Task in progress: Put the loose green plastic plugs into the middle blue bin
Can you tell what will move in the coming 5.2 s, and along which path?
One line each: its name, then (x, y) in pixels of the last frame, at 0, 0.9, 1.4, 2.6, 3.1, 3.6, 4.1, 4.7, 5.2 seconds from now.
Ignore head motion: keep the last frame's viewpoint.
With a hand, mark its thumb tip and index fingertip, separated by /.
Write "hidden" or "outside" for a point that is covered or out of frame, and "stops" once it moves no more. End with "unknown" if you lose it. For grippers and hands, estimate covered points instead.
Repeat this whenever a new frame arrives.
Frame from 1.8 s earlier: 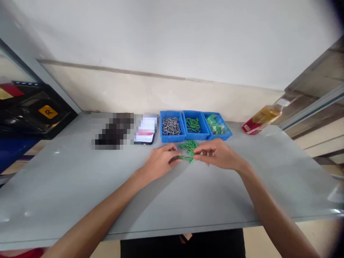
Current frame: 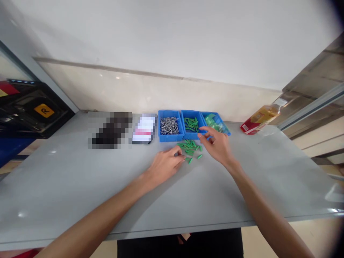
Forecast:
green plastic plug: hidden hidden hidden (189, 156) (188, 152) (186, 153) (182, 150) hidden hidden
left hand: (181, 160)/(185, 161) (180, 154)/(183, 155) (150, 127)/(147, 120) (192, 176)/(189, 165) (186, 162)/(186, 158) (179, 155)/(184, 152) (180, 152)/(182, 151) (187, 163)/(188, 158) (181, 159)/(183, 159)
right hand: (199, 136)/(198, 131) (187, 153)/(183, 153) (203, 128)/(204, 120) (193, 156)/(193, 158) (193, 153)/(194, 157) (189, 153)/(187, 154) (190, 153)/(183, 152) (202, 132)/(199, 125) (193, 161)/(188, 158)

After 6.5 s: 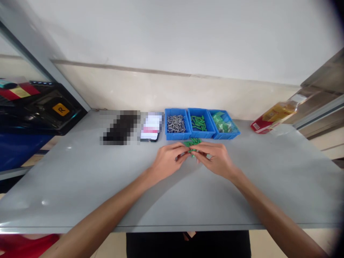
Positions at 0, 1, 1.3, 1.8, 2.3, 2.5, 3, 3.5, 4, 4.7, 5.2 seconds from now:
green plastic plug: hidden hidden (193, 154) (192, 151) (193, 152) (199, 141) hidden hidden hidden hidden hidden
green plastic plug: (206, 155) (206, 155) (206, 155) (206, 155) (206, 155) (206, 155) (206, 155) (193, 150) (191, 151) hidden hidden
left hand: (189, 154)/(191, 153) (188, 158)/(193, 159) (186, 157)/(195, 156) (187, 153)/(196, 152) (186, 151)/(191, 151) (186, 152)/(192, 149) (191, 159)/(194, 151) (188, 154)/(193, 152) (187, 153)/(191, 153) (188, 154)/(194, 146) (190, 158)/(194, 155)
right hand: (196, 153)/(189, 150) (204, 142)/(201, 135) (194, 158)/(197, 160) (192, 154)/(193, 157) (195, 155)/(192, 155) (201, 143)/(198, 141) (209, 155)/(205, 152) (195, 153)/(194, 155) (196, 155)/(192, 153) (211, 126)/(208, 120) (203, 151)/(200, 148)

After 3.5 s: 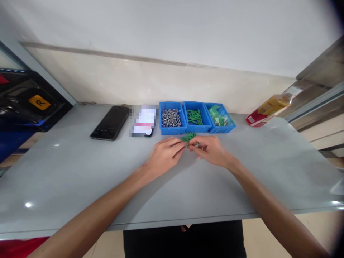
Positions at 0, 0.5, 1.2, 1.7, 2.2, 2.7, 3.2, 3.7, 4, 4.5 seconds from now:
green plastic plug: hidden hidden hidden hidden (192, 145) (185, 143) (186, 143) (203, 121) hidden hidden
left hand: (184, 149)/(188, 146) (183, 148)/(187, 147) (183, 149)/(189, 141) (186, 152)/(190, 149) (184, 152)/(190, 148) (183, 146)/(187, 144) (184, 146)/(186, 145) (183, 148)/(184, 147) (181, 148)/(181, 149) (184, 147)/(185, 149)
right hand: (191, 147)/(190, 149) (191, 149)/(188, 148) (207, 119)/(203, 114) (198, 145)/(195, 143) (196, 146)/(194, 145) (191, 144)/(187, 144) (191, 146)/(187, 146) (208, 123)/(211, 111) (199, 133)/(196, 132) (189, 148)/(185, 148)

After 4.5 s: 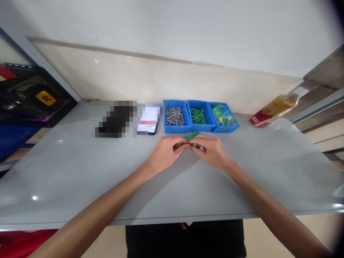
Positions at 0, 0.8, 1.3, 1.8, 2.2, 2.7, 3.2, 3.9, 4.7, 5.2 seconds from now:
green plastic plug: (188, 144) (189, 141) (191, 138) hidden hidden hidden hidden hidden hidden hidden
green plastic plug: hidden hidden hidden hidden hidden hidden hidden (187, 142) (209, 111) hidden
left hand: (188, 145)/(188, 147) (185, 141)/(193, 141) (186, 150)/(191, 139) (184, 149)/(191, 144) (187, 148)/(190, 146) (186, 146)/(188, 145) (184, 147)/(188, 146) (183, 144)/(189, 142) (185, 145)/(189, 139) (184, 146)/(184, 144)
right hand: (193, 147)/(189, 146) (191, 144)/(187, 146) (198, 141)/(193, 141) (197, 145)/(195, 143) (194, 146)/(192, 146) (194, 145)/(189, 145) (205, 133)/(204, 131) (191, 145)/(189, 146) (213, 117)/(212, 109) (194, 141)/(192, 142)

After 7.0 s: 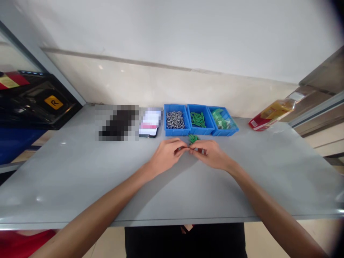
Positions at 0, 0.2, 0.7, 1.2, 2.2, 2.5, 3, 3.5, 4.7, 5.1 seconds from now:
right hand: (192, 151)/(189, 154) (190, 152)/(191, 157) (192, 147)/(188, 148) (205, 129)/(205, 125) (186, 149)/(188, 147) (188, 146)/(188, 149) (192, 147)/(186, 146) (210, 130)/(210, 129) (194, 151)/(193, 151) (193, 149)/(188, 148)

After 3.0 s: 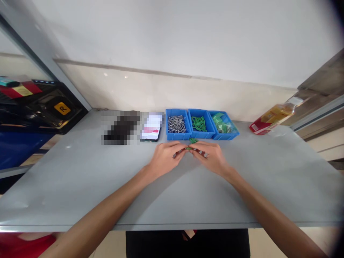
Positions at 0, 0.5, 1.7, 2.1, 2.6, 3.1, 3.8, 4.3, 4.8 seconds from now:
green plastic plug: hidden hidden hidden hidden (204, 151) (204, 150) (190, 152) hidden hidden
left hand: (187, 151)/(188, 150) (190, 157)/(188, 154) (186, 152)/(185, 153) (185, 151)/(185, 153) (188, 153)/(189, 151) (188, 154)/(190, 151) (186, 153)/(188, 155) (188, 154)/(190, 152) (188, 155)/(189, 153)
right hand: (194, 150)/(188, 150) (210, 134)/(211, 133) (195, 154)/(194, 155) (194, 153)/(190, 152) (210, 131)/(208, 122) (200, 150)/(199, 152) (192, 155)/(191, 155) (200, 144)/(196, 143) (201, 147)/(200, 146)

